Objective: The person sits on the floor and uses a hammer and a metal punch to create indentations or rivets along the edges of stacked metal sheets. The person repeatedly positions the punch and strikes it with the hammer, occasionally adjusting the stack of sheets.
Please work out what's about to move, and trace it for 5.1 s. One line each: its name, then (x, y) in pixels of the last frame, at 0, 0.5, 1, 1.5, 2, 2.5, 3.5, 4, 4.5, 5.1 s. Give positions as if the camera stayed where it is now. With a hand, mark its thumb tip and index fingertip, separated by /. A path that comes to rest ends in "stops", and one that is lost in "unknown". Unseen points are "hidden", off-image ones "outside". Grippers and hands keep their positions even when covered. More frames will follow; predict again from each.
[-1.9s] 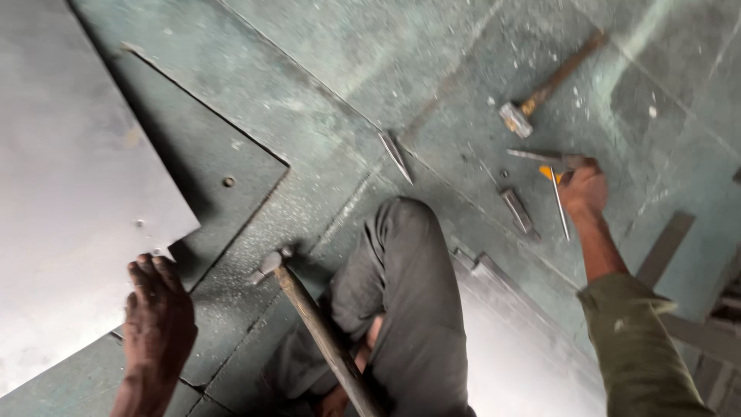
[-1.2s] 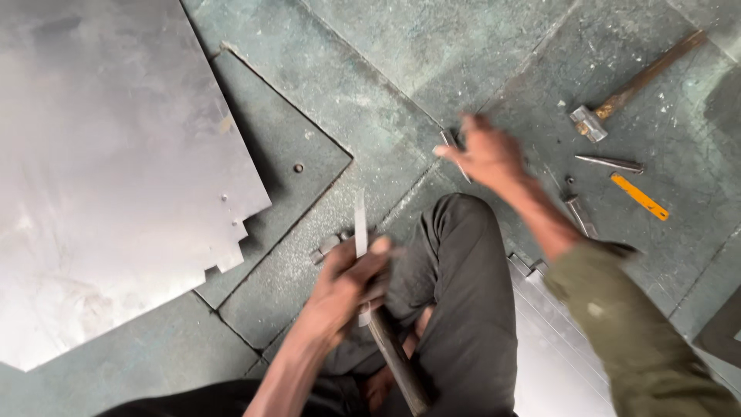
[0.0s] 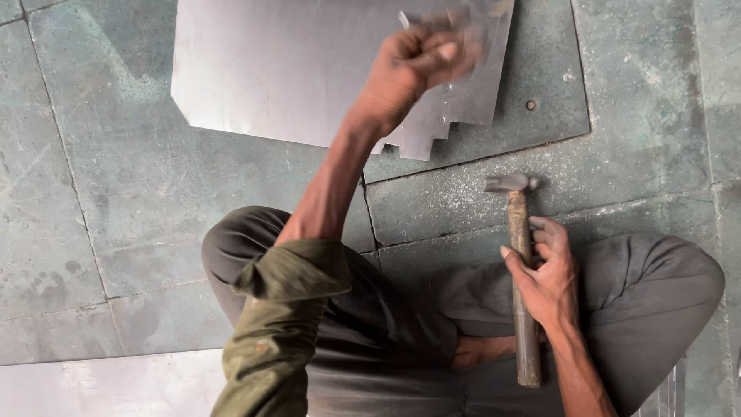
notched metal sheet: (336, 58) (336, 58) (336, 58) (336, 58) (336, 58) (336, 58) (336, 58) (336, 58) (336, 58) outside
ball-peen hammer with wooden handle: (522, 276) (523, 279) (526, 274) (595, 98) outside (589, 140) (632, 272) (604, 115) (505, 296) (504, 284)
long thin metal punch: (428, 49) (429, 57) (431, 46) (474, 62) (472, 69) (459, 79) (428, 56) (459, 71) (431, 40) (310, 57)
left hand: (435, 50)/(453, 29) (435, 50)/(441, 69) (441, 51)/(449, 56) (482, 73)/(473, 68) (485, 82)/(473, 78) (464, 84)/(471, 62) (438, 50)/(439, 54) (462, 76)/(463, 58) (436, 70)/(450, 53) (312, 71)/(304, 77)
right hand: (504, 251)/(536, 216) (500, 254)/(525, 225) (507, 247)/(541, 212) (590, 111)/(609, 19) (599, 101)/(597, 36) (566, 147)/(570, 83) (605, 241)/(621, 195) (564, 133)/(563, 71) (497, 259)/(500, 246) (414, 149)/(412, 159)

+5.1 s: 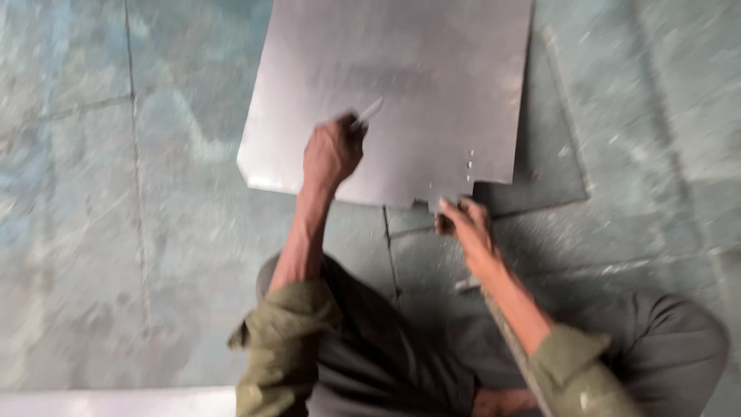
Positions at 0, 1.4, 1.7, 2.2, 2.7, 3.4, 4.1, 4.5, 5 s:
notched metal sheet: (388, 81) (339, 48) (353, 46) (365, 68) (369, 91) (387, 99) (374, 107) (374, 115) (383, 118)
ball-peen hammer with wooden handle: (513, 345) (513, 345) (513, 345) (539, 334) (522, 202) (504, 349) stops
long thin metal punch: (357, 123) (337, 143) (351, 146) (417, 203) (433, 220) (566, 262) (530, 200) (500, 223) (525, 202)
left hand: (358, 134)/(350, 138) (331, 97)/(335, 113) (360, 107)/(363, 120) (435, 203)/(428, 207) (436, 226)/(450, 225) (470, 193)/(479, 189) (442, 168)/(440, 180) (441, 169)/(438, 183) (438, 173)/(441, 182)
right hand: (442, 204)/(439, 212) (528, 141)/(551, 108) (461, 182)/(453, 182) (512, 318)/(522, 272) (500, 196)/(488, 165) (556, 243)/(543, 243) (542, 202)/(531, 210) (515, 208)/(508, 217) (532, 202)/(521, 206)

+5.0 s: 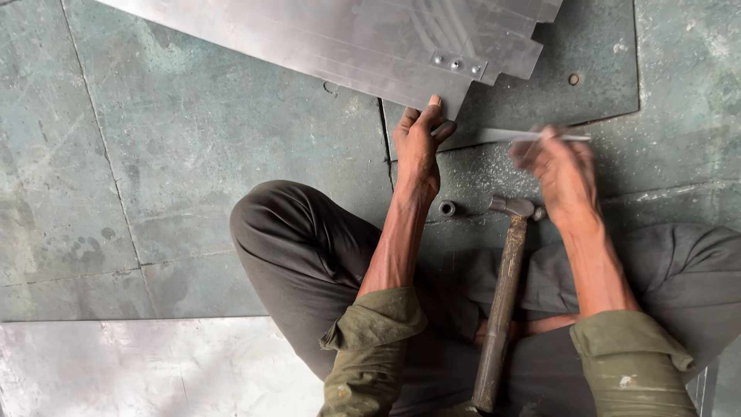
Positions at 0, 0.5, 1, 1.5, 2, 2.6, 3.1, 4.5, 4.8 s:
notched metal sheet: (359, 29) (359, 37) (375, 48) (388, 74) (395, 74) (392, 77) (389, 70) (382, 56) (390, 64)
ball-peen hammer with wooden handle: (501, 301) (501, 301) (501, 301) (501, 301) (501, 301) (501, 301) (501, 301) (630, 145) (567, 127)
long thin metal punch: (536, 137) (519, 161) (573, 141) (521, 140) (498, 151) (522, 159) (463, 106) (634, 139) (616, 164)
left hand: (432, 104)/(435, 115) (431, 105)/(435, 117) (442, 126)/(451, 136) (453, 173)/(455, 169) (449, 174)/(458, 172) (451, 175)/(457, 168) (459, 174)/(466, 171) (485, 193)/(482, 203) (477, 207)/(472, 218)
right hand: (545, 138)/(531, 143) (528, 133)/(503, 159) (565, 132)/(553, 142) (536, 133)/(531, 138) (500, 152)/(506, 148) (525, 150)/(520, 154) (448, 95)/(461, 91) (612, 175)/(637, 111) (552, 164)/(540, 126)

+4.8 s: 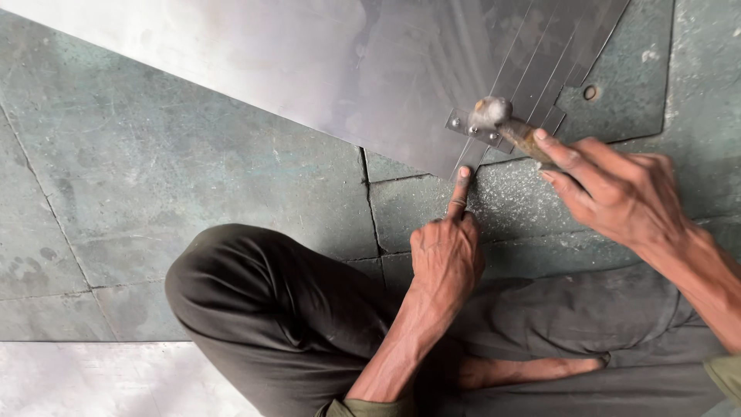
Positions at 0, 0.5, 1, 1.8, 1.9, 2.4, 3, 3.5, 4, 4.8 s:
notched metal sheet: (359, 58) (355, 74) (354, 72) (332, 50) (336, 35) outside outside outside outside outside
ball-peen hammer with wooden handle: (585, 174) (532, 283) (587, 256) (596, 230) (620, 291) outside stops
long thin metal punch: (633, 199) (598, 223) (590, 204) (665, 160) (676, 154) (733, 120) (555, 150) (540, 140) (528, 133) (556, 139)
small hollow metal socket: (433, 223) (433, 223) (433, 223) (433, 223) (433, 223) (433, 223) (433, 223) (452, 126) (472, 131) hidden
left hand: (464, 228)/(457, 239) (454, 198)/(447, 183) (461, 194)/(453, 178) (460, 176)/(451, 165) (455, 175)/(445, 163) (443, 172)/(438, 194) (250, 144)/(279, 132) (322, 92)/(331, 97) (350, 112)/(353, 131) (507, 190)/(496, 156)
right hand: (553, 183)/(543, 142) (579, 245)/(591, 220) (555, 243)/(591, 183) (555, 180)/(556, 133) (563, 208)/(574, 154) (706, 80)/(667, 90) (509, 129)/(500, 141) (458, 152)/(464, 146) (489, 147)/(500, 116) (553, 127)/(525, 103)

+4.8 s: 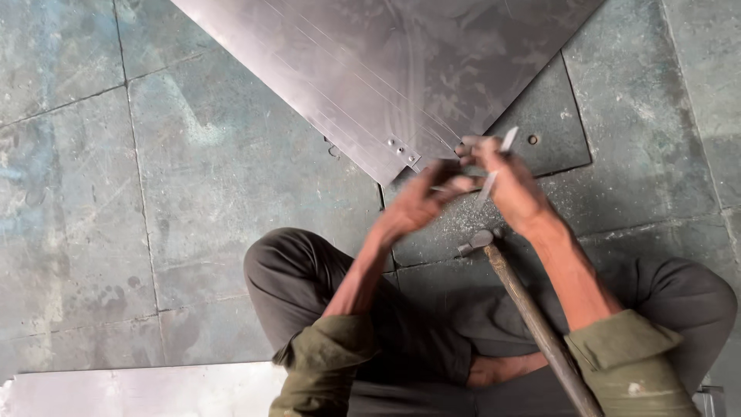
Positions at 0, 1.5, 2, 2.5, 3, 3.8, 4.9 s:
notched metal sheet: (394, 58) (394, 58) (394, 58) (389, 38) (391, 68) stops
ball-peen hammer with wooden handle: (533, 321) (669, 147) (565, 214) (495, 323) (495, 323) (535, 313) (564, 286)
long thin metal punch: (498, 166) (461, 145) (457, 144) (446, 105) (402, 113) (456, 121) (469, 116)
left hand: (463, 191)/(457, 175) (465, 153)/(462, 147) (446, 152)/(461, 133) (455, 108)/(451, 116) (403, 104)/(414, 105) (467, 120)/(462, 120) (470, 131)/(467, 126)
right hand: (489, 153)/(478, 149) (593, 169)/(593, 153) (543, 215)/(540, 163) (450, 181)/(450, 155) (456, 180)/(454, 156) (505, 296)/(537, 244) (548, 289)/(531, 260)

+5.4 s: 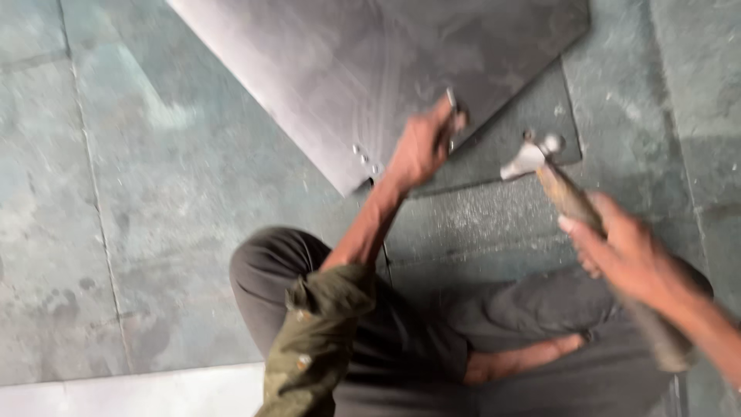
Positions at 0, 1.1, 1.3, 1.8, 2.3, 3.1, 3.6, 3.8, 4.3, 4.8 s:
notched metal sheet: (388, 58) (378, 30) (372, 53) (359, 62) (359, 62) (359, 62) (359, 62) (358, 66) (340, 44) (306, 17)
ball-peen hammer with wooden handle: (602, 243) (535, 309) (535, 309) (535, 309) (535, 309) (718, 143) (601, 184) (548, 326) (520, 320) (520, 320)
long thin metal punch: (452, 116) (455, 68) (404, 111) (417, 76) (431, 81) (486, 98) (457, 98) (473, 148) (390, 91) (376, 110)
small hollow metal socket: hidden (451, 141) (468, 132) hidden hidden hidden hidden hidden (460, 130) hidden
left hand: (449, 124)/(459, 111) (449, 99)/(450, 88) (402, 139)/(405, 134) (425, 79)/(429, 75) (443, 80)/(450, 80) (485, 107)/(487, 101) (460, 109)/(464, 101) (460, 137)/(476, 129) (393, 117)/(398, 109) (391, 116)/(395, 120)
right hand: (556, 214)/(566, 210) (458, 161)/(451, 136) (494, 127)/(462, 130) (505, 118)/(465, 125) (504, 109)/(455, 118) (618, 134)/(625, 135) (582, 195)/(602, 163) (528, 287)/(541, 288) (459, 156)/(464, 120) (457, 166)/(455, 129)

